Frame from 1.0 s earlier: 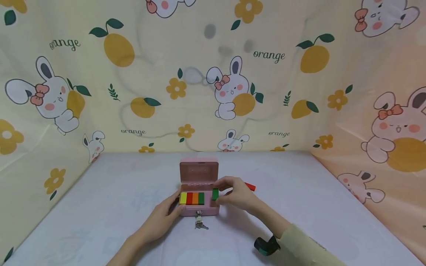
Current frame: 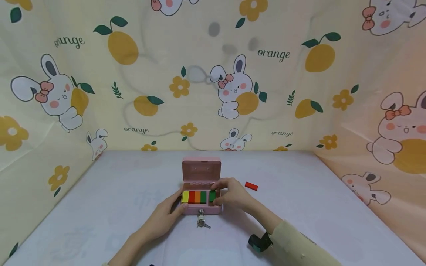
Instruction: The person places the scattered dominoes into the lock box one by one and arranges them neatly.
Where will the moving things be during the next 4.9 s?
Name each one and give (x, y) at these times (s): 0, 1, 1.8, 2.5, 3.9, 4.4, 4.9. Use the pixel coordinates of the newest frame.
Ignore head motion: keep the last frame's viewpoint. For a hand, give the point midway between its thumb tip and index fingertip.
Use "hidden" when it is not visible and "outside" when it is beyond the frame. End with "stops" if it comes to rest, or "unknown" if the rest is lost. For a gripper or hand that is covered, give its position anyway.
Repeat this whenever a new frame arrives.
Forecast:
right hand: (216, 196) (212, 196) (211, 196) (212, 196) (217, 191) (241, 178) (256, 177)

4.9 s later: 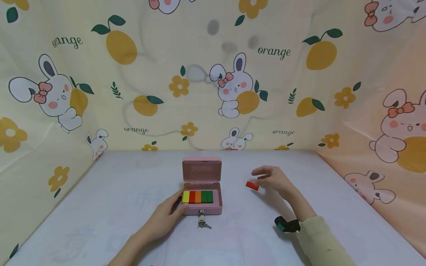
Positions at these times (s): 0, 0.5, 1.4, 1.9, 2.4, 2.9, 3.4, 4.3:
red domino: (252, 185) (251, 186) (250, 187) (251, 187) (251, 188) (250, 188) (247, 185) (239, 179)
right hand: (257, 177) (255, 183) (253, 186) (254, 186) (253, 186) (253, 186) (250, 184) (241, 179)

